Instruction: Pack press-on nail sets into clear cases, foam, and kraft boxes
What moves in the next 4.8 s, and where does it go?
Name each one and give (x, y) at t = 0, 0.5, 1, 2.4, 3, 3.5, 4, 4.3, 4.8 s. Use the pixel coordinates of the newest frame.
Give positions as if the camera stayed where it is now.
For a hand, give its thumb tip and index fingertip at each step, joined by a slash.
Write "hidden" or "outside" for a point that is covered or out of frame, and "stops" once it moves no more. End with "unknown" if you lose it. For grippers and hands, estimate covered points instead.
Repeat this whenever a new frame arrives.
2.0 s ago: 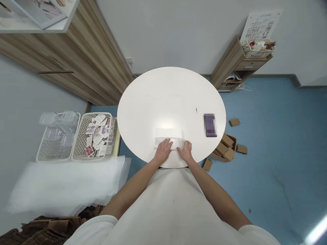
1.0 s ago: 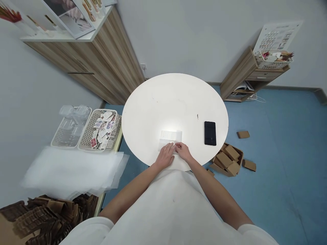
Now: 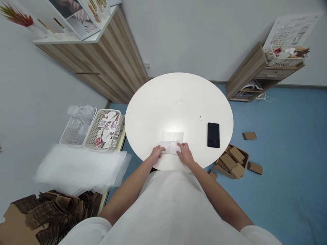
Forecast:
white foam-wrapped nail case: (172, 143) (173, 142) (175, 141) (174, 146) (174, 145) (155, 136) (133, 126) stops
right hand: (178, 152)/(177, 144) (178, 153)/(177, 144) (177, 149)/(176, 145) (175, 152)/(176, 152) (177, 152)/(180, 146) (156, 144)/(157, 139) (133, 132)/(135, 127) (131, 132)/(135, 126) (160, 138)/(162, 132)

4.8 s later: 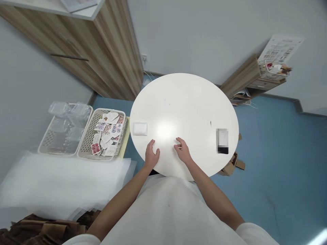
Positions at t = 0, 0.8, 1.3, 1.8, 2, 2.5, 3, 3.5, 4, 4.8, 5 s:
kraft cardboard mailer box: outside outside outside outside outside outside outside outside outside (112, 178) (143, 160)
left hand: (158, 149)/(155, 140) (176, 162)/(176, 156) (140, 187)/(136, 179) outside outside outside outside outside outside outside/(42, 240) (99, 206)/(95, 193)
right hand: (176, 146)/(176, 138) (207, 147)/(207, 139) (160, 167)/(155, 163) (84, 244)/(77, 234) outside outside outside outside outside (137, 187)/(138, 175) (176, 173)/(173, 168)

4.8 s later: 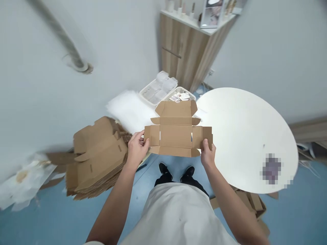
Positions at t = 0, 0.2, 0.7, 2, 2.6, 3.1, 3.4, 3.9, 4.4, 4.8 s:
kraft cardboard mailer box: (176, 131) (204, 133) (232, 149) (231, 147) (229, 147) (227, 149) (225, 151) (220, 149) stops
left hand: (148, 140)/(148, 131) (179, 135)/(180, 127) (217, 144)/(220, 139) (220, 160)/(224, 156) (223, 156)/(230, 143) (217, 157)/(228, 146) (214, 160)/(227, 149) (205, 147)/(206, 143) (216, 152)/(213, 145) (210, 149)/(208, 148)
right hand: (205, 141)/(202, 137) (236, 151)/(230, 149) (259, 169)/(253, 168) (257, 154)/(256, 152) (250, 148)/(247, 153) (246, 155)/(248, 152) (226, 172)/(233, 156) (223, 170)/(231, 155) (219, 169)/(228, 154) (218, 172)/(228, 154)

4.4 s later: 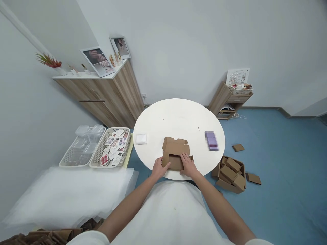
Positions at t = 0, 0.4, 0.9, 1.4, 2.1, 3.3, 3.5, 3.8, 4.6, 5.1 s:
kraft cardboard mailer box: (175, 155) (174, 157) (174, 157) (175, 156) (178, 156) (182, 151) (183, 147) (186, 142) stops
left hand: (168, 163)/(164, 158) (164, 164)/(163, 163) (161, 166)/(162, 164) (166, 175)/(165, 152) (171, 175)/(170, 153) (177, 167)/(172, 155) (179, 164)/(177, 154) (182, 160)/(176, 149) (181, 162)/(173, 151) (153, 155)/(151, 149)
right hand: (181, 173)/(180, 154) (182, 177)/(179, 155) (182, 179)/(179, 155) (184, 177)/(180, 154) (194, 161)/(194, 160) (191, 162)/(193, 157) (193, 159)/(194, 154) (195, 155)/(196, 148) (197, 154)/(199, 148) (171, 151)/(171, 151)

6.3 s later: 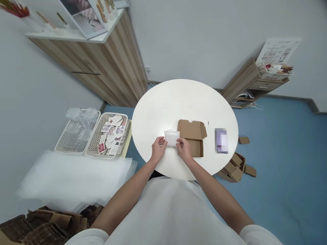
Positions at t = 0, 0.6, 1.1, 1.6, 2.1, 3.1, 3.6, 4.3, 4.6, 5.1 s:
white foam-wrapped nail case: (172, 138) (190, 146) (190, 147) (191, 146) (191, 146) hidden hidden hidden hidden hidden
kraft cardboard mailer box: (192, 139) (192, 139) (192, 139) (192, 139) (192, 137) (190, 154) (179, 153) (178, 155) (178, 151) (178, 151)
left hand: (167, 142)/(164, 139) (187, 157)/(188, 148) (186, 156)/(188, 147) unknown
right hand: (178, 145)/(176, 142) (194, 156)/(192, 150) (192, 158)/(191, 149) (210, 137)/(209, 135) (211, 131)/(202, 132) (207, 161)/(201, 154) (189, 167)/(192, 157) (186, 168)/(192, 155) (194, 155)/(192, 148) (193, 150)/(191, 157)

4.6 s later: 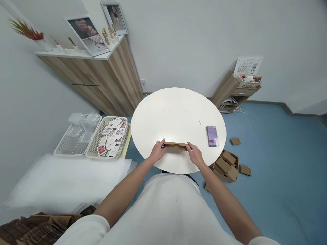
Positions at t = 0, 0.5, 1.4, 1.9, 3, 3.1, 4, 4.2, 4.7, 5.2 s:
kraft cardboard mailer box: (175, 146) (175, 146) (176, 146) (177, 153) (178, 156) (176, 156) (221, 169) (235, 167) (226, 166) (226, 166)
left hand: (167, 147)/(166, 139) (166, 146)/(167, 140) (166, 145)/(167, 142) (169, 158)/(165, 149) (167, 146)/(166, 147) (167, 144)/(168, 147) (253, 163)/(247, 163) (268, 163)/(261, 159) (239, 167)/(232, 163) (199, 168)/(193, 161)
right hand: (189, 147)/(187, 143) (187, 142)/(187, 150) (188, 148)/(185, 142) (186, 160)/(190, 150) (188, 149)/(188, 147) (189, 148)/(186, 147) (266, 181)/(261, 177) (281, 181)/(281, 178) (252, 177)/(250, 170) (220, 165)/(216, 159)

